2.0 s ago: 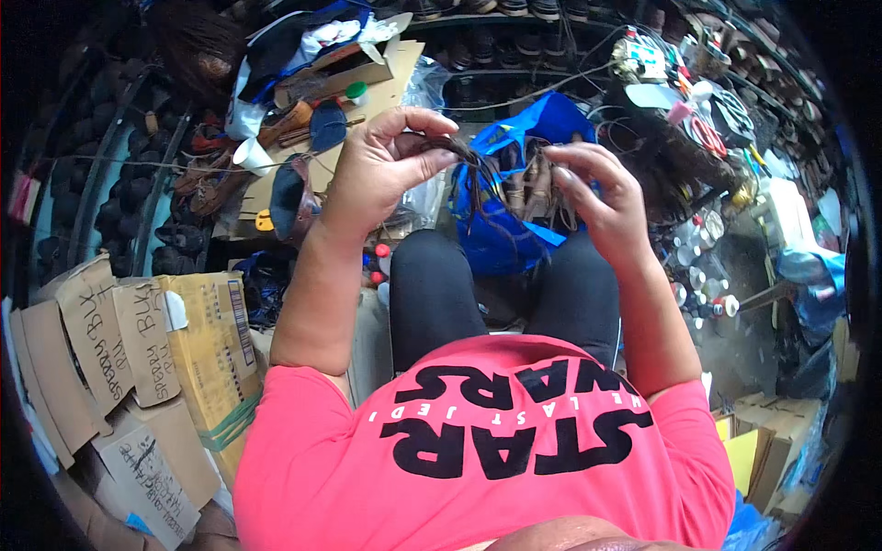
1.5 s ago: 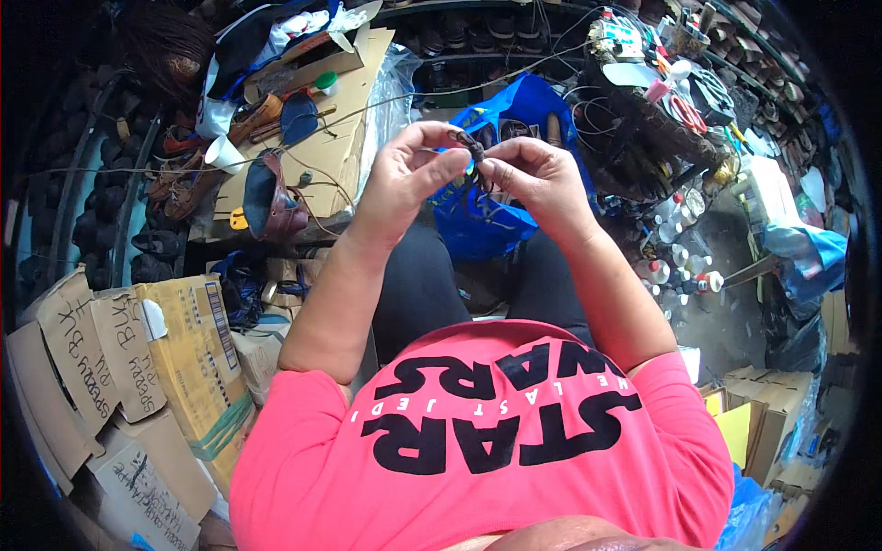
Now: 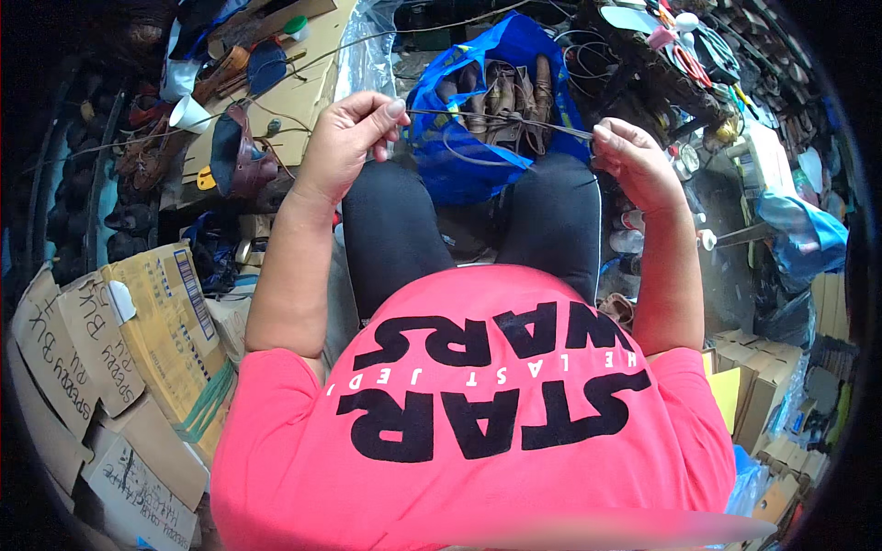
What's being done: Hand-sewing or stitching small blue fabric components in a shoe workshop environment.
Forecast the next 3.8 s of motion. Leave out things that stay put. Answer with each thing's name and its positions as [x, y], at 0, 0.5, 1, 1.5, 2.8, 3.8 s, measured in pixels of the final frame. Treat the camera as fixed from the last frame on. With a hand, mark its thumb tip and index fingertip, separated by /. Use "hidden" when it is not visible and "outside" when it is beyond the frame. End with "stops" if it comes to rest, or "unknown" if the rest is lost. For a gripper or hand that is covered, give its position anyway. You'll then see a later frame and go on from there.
long brown thread: [496, 121] [533, 149] [538, 169] [530, 190] [557, 175] [557, 169]
left hand: [396, 105]/[402, 115] [408, 117]/[408, 130] [377, 85]/[374, 120] [394, 194]/[383, 198] [450, 128]/[448, 127] [411, 157]/[394, 163]
right hand: [601, 128]/[606, 147] [676, 193]/[686, 210] [662, 204]/[665, 222] [678, 200]/[659, 197] [686, 219]/[680, 221] [694, 194]/[698, 199]

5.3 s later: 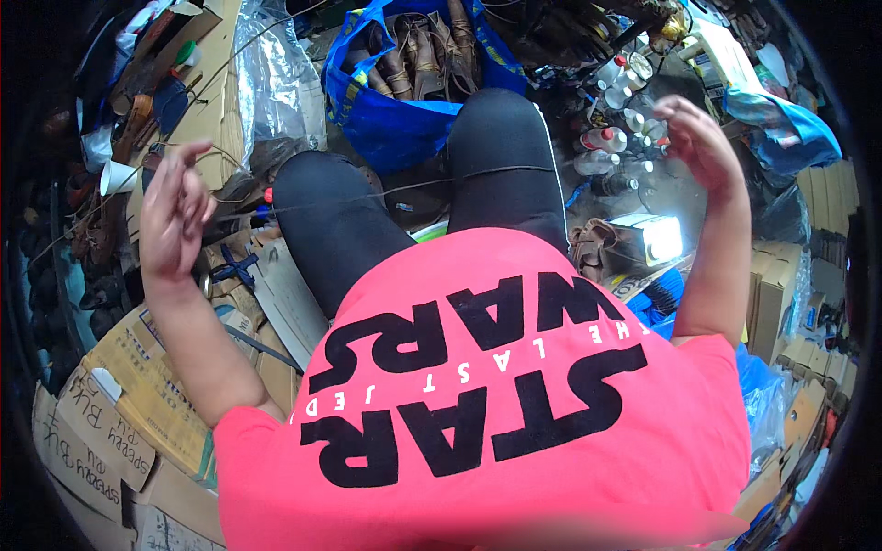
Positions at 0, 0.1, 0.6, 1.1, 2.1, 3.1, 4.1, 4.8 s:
long brown thread: [448, 179] [438, 183] [422, 171] [427, 173] [433, 176] hidden [358, 18] outside
small dark lump of wax: [186, 161] [186, 161] [186, 161] [186, 161] [186, 161] hidden [404, 44] hidden
left hand: [173, 158]/[208, 143] [194, 101]/[234, 115] [156, 247]/[164, 277] [305, 175]/[295, 162] [281, 177]/[282, 147] [195, 150]/[180, 149] [317, 12]/[337, 13] outside
right hand: [670, 112]/[657, 110] [657, 68]/[640, 63] [753, 201]/[733, 189] [525, 146]/[520, 132] [477, 174]/[480, 166] [480, 164]/[486, 158] [394, 47]/[380, 24] outside/[372, 3]

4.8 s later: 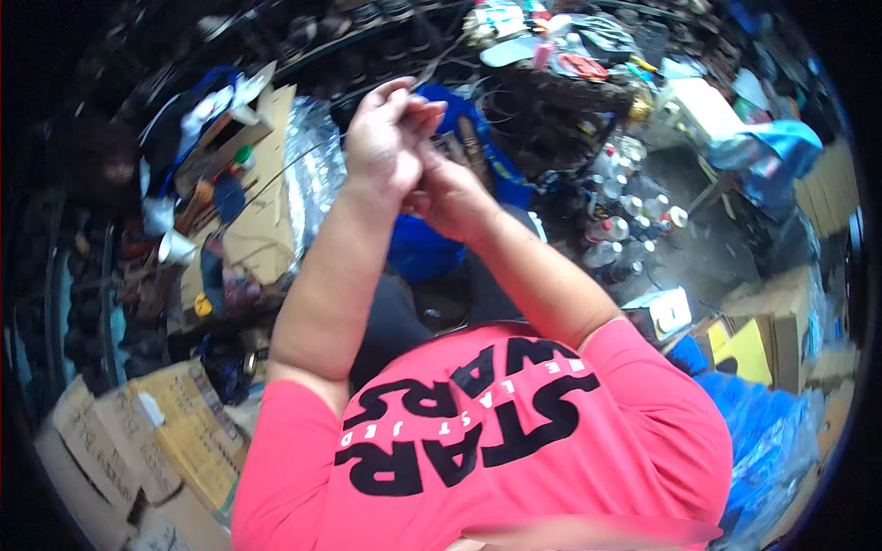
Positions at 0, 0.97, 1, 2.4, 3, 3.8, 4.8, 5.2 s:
long brown thread: [438, 66] [494, 181] [499, 184] [462, 191] [492, 207] [497, 236] [478, 206] [449, 233]
small dark lump of wax: hidden [663, 204] [674, 211] hidden [609, 204] hidden hidden hidden
left hand: [394, 92]/[404, 81] [198, 191]/[196, 180] [202, 198]/[201, 187] [321, 212]/[318, 231] [250, 198]/[244, 191] [461, 191]/[496, 213] [311, 243]/[317, 255] [240, 261]/[237, 260]
right hand: [424, 141]/[390, 147] [667, 185]/[662, 192] [670, 189]/[665, 195] [666, 169]/[663, 197] [656, 164]/[610, 202] [502, 224]/[514, 216] [699, 164]/[693, 181] [750, 178]/[742, 190]

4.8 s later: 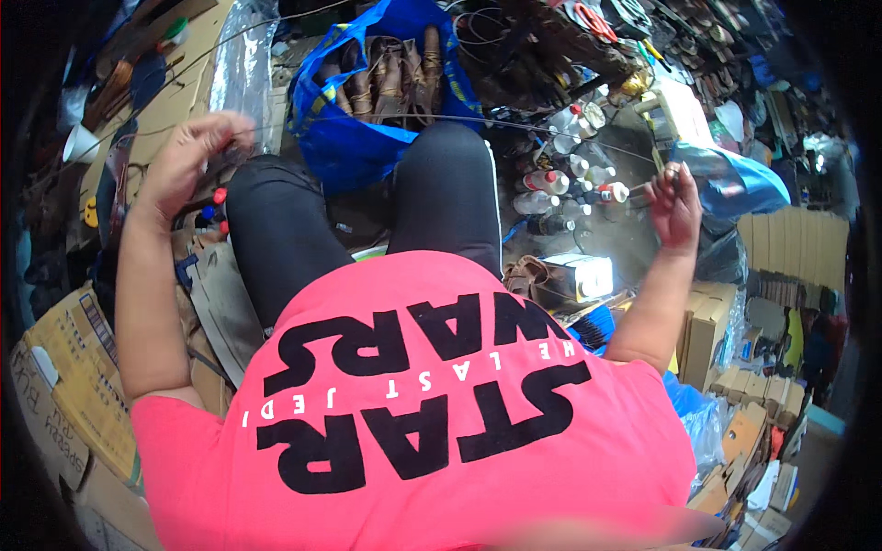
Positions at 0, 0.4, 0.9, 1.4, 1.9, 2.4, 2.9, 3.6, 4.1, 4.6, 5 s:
long brown thread: [455, 117] [410, 139] [416, 174] [423, 220] [333, 155] [468, 212] [394, 213] [371, 211] [353, 209] [317, 188] hidden
small dark lump of wax: hidden hidden hidden [444, 244] hidden hidden hidden hidden hidden hidden [219, 68]
left hand: [233, 125]/[237, 142] [147, 147]/[143, 146] [288, 78]/[318, 58] [396, 235]/[359, 237] [249, 126]/[233, 146] [407, 235]/[384, 225] [309, 247]/[278, 248] [419, 210]/[405, 263] [330, 254]/[304, 272] [306, 229]/[287, 241] [347, 139]/[349, 136]
right hand: [689, 166]/[677, 178] [726, 201]/[715, 207] [579, 124]/[572, 125] [453, 256]/[458, 247] [525, 276]/[525, 277] [425, 219]/[408, 243] [489, 191]/[479, 214] [431, 225]/[442, 207] [448, 223]/[450, 231] [427, 109]/[424, 147] [237, 65]/[248, 58]

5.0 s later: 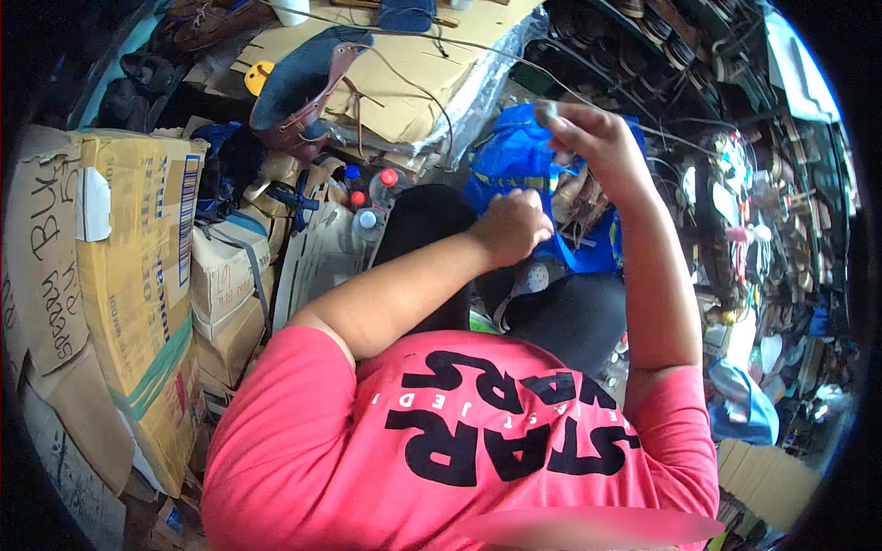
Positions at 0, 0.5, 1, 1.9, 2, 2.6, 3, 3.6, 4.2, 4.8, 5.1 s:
long brown thread: hidden hidden hidden hidden hidden [580, 207] [603, 274] [575, 224] [585, 242] stops
small dark lump of wax: [547, 113] [458, 61] [396, 36] stops
sewing needle: hidden hidden hidden hidden hidden [589, 238] [597, 250] [608, 266] [593, 265] stops
left hand: [550, 237]/[549, 233] [549, 245]/[557, 219] [546, 250]/[546, 238] [541, 212]/[538, 212] [532, 187]/[532, 188] [562, 204]/[567, 205] [580, 271]/[586, 271] [565, 240]/[578, 252] [578, 263]/[586, 267] [581, 269]/[587, 271] [582, 269]/[586, 268]
right hand: [550, 120]/[544, 111] [400, 55]/[411, 43] [437, 34]/[440, 28] [506, 83]/[498, 80] [547, 94]/[539, 94] [600, 260]/[600, 254] [633, 258]/[633, 246] [628, 280]/[631, 271] [609, 277]/[611, 273] stops

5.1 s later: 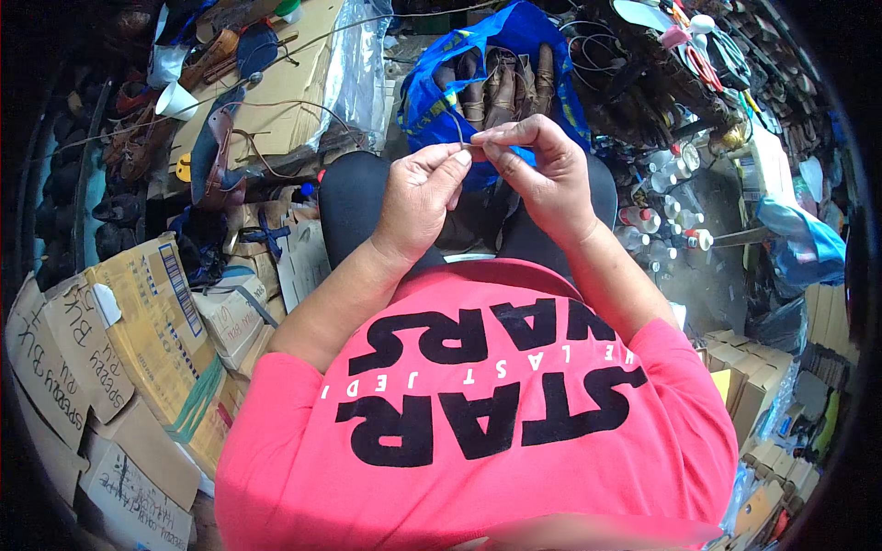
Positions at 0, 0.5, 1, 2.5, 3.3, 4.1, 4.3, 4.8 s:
long brown thread: [459, 132] [450, 145] [436, 141] [434, 142] [414, 131] [433, 138] [417, 126] [431, 128]
left hand: [465, 156]/[482, 153] [473, 160]/[488, 177] [447, 154]/[452, 135] [453, 149]/[458, 140] [425, 132]/[441, 127] [444, 138]/[453, 133] [432, 130]/[442, 125] [439, 134]/[450, 127]

